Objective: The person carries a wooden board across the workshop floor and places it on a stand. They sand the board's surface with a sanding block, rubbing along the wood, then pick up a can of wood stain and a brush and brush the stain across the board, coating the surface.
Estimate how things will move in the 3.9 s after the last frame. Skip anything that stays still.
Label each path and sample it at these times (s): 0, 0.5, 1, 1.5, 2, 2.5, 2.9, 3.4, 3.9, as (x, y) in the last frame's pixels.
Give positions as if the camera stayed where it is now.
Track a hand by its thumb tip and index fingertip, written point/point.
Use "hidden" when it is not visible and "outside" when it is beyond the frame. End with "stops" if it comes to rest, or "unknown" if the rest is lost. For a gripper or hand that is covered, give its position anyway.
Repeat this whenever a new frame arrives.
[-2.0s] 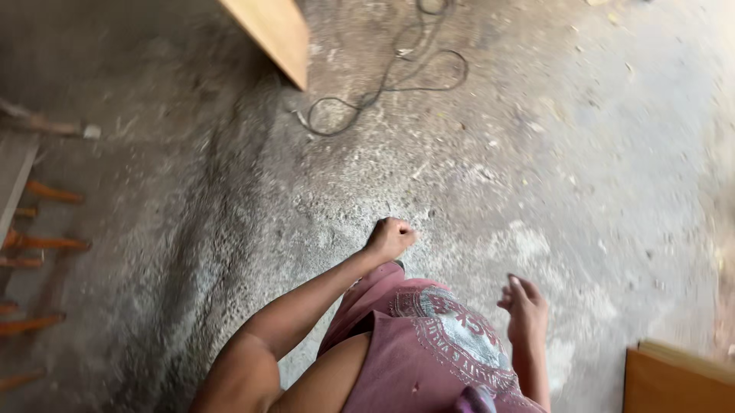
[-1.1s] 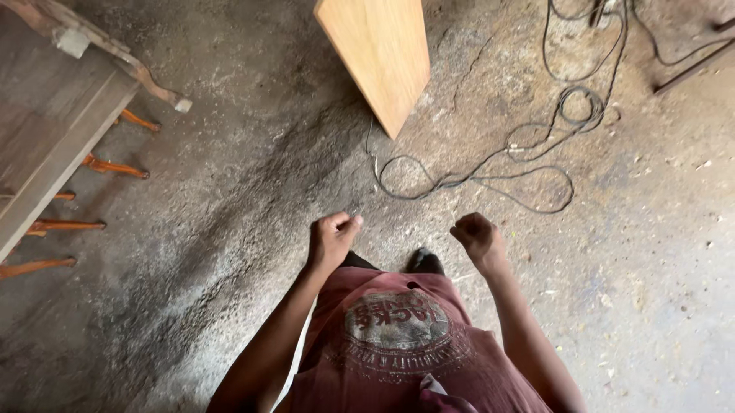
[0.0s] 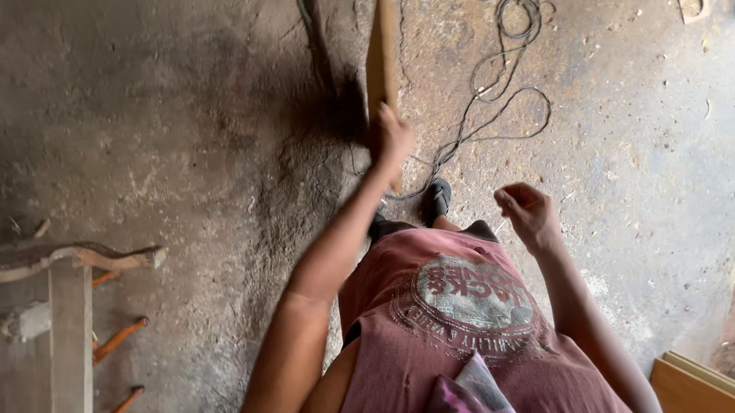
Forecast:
large rectangular wooden board: (382, 80) (464, 133) (452, 149) (396, 111) (349, 196) (271, 322) (256, 405) outside outside
left hand: (397, 121)/(389, 110) (459, 191)/(459, 170) (460, 216)/(449, 200) (431, 138)/(431, 138) (456, 302)/(443, 292) outside outside outside outside
right hand: (497, 193)/(498, 195) (486, 137)/(487, 144) (485, 170)/(480, 177) (488, 185)/(473, 174) (482, 237)/(451, 242) (397, 282)/(375, 280) (310, 346)/(308, 334) outside/(120, 398) outside/(39, 412)

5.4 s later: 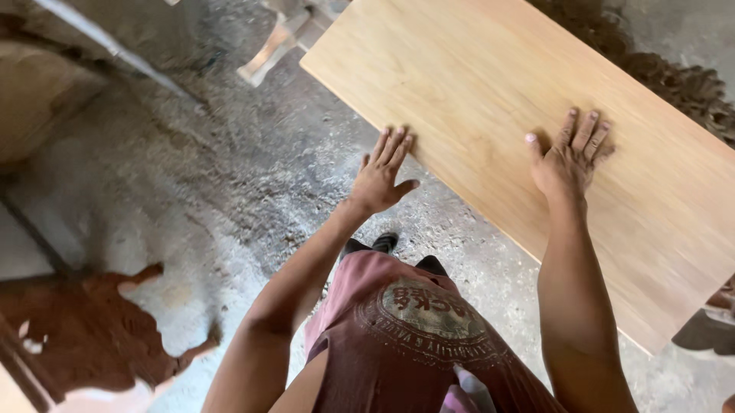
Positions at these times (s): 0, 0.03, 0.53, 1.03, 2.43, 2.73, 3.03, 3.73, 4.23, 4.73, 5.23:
large rectangular wooden board: (551, 143) (552, 146) (471, 137) stops
folded piece of sandpaper: outside outside outside outside outside outside outside (273, 226) (393, 340) (365, 345) (360, 293)
left hand: (415, 184)/(405, 142) (409, 190)/(398, 149) (259, 288)/(251, 277) (198, 351)/(211, 359) outside outside outside (260, 222)/(271, 206) (426, 156)/(445, 129) (485, 132)/(497, 100) (480, 129)/(496, 102)
right hand: (529, 137)/(578, 109) (529, 136)/(577, 108) (530, 130)/(574, 107) (450, 148)/(479, 131) (179, 219)/(184, 212) (148, 219)/(156, 209) (107, 244)/(112, 231) (258, 228)/(264, 205) (377, 342)/(406, 336) (368, 330)/(389, 348) (358, 272)/(385, 290)

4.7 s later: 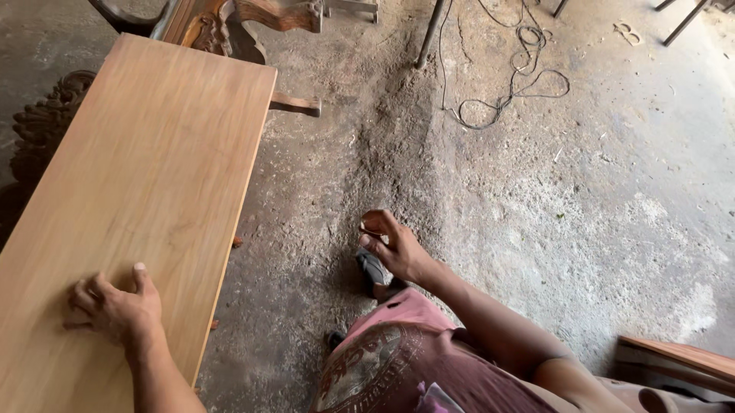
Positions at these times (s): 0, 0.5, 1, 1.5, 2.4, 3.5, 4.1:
folded piece of sandpaper: (373, 234) (341, 264) (344, 262) (346, 263) (331, 278) (324, 284) (323, 285)
left hand: (141, 263)/(101, 271) (141, 268)/(103, 271) (138, 267)/(103, 272) (137, 274)/(100, 274) (143, 285)/(114, 288) stops
right hand: (361, 238)/(364, 218) (326, 277)/(326, 247) (329, 276)/(330, 246) (332, 276)/(331, 248) (325, 289)/(318, 263) (317, 298)/(311, 273) (316, 301)/(310, 274)

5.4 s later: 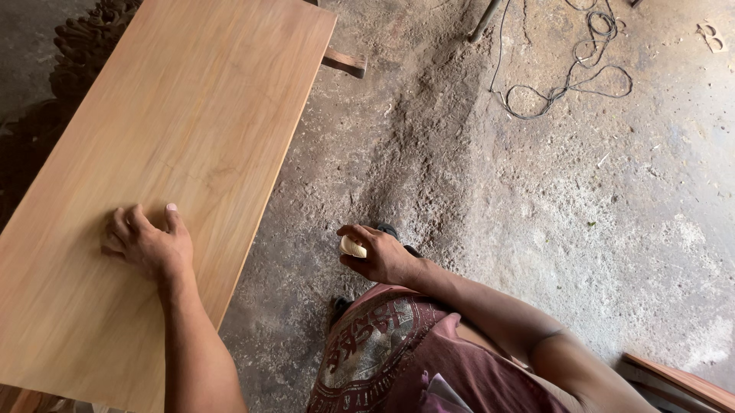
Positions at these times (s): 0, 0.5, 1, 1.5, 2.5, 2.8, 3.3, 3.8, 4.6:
folded piece of sandpaper: (353, 247) (356, 243) (358, 242) (355, 245) (348, 230) (303, 164) (228, 107) stops
left hand: (172, 207)/(143, 208) (173, 204)/(142, 204) (173, 205)/(143, 205) (174, 207)/(142, 206) (147, 215)/(93, 222) (153, 221)/(88, 232) (117, 254)/(58, 265) (115, 250)/(59, 264) (112, 249)/(56, 265)
right hand: (342, 261)/(338, 232) (344, 257)/(341, 228) (346, 257)/(343, 228) (344, 259)/(341, 230) (343, 244)/(329, 215) (304, 177)/(284, 141) (222, 113)/(204, 83) stops

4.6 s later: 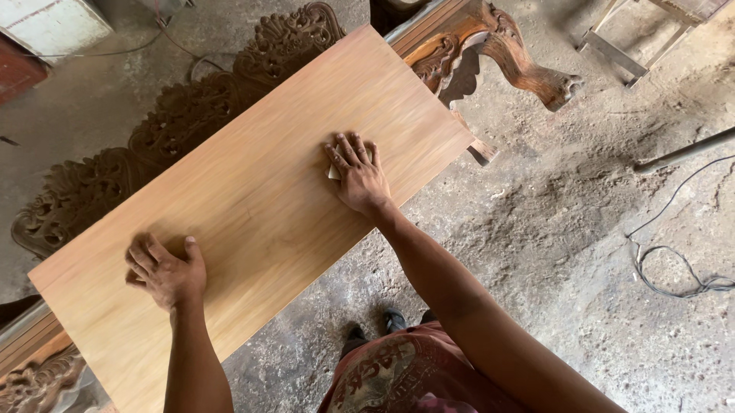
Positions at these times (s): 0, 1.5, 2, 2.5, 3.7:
folded piece of sandpaper: (336, 169) (367, 195) (386, 186) (401, 153) (342, 159)
right hand: (332, 173)/(329, 143) (354, 221)/(338, 199) (374, 208)/(358, 185) (396, 156)/(382, 135) (343, 161)/(331, 138)

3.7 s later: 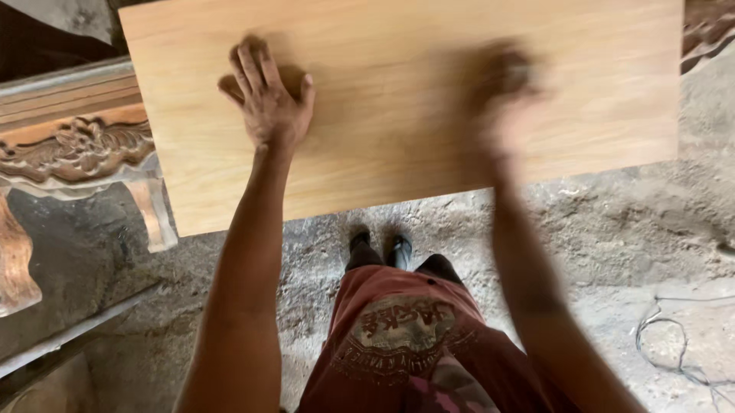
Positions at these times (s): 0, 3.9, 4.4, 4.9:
folded piece of sandpaper: (511, 73) (460, 132) (440, 158) (379, 165)
left hand: (310, 76)/(257, 40) (293, 85)/(244, 44) (295, 79)/(248, 37) (308, 73)/(261, 25)
right hand: (509, 77)/(520, 39) (467, 131)/(475, 96) (446, 169)/(446, 136) (389, 160)/(389, 141)

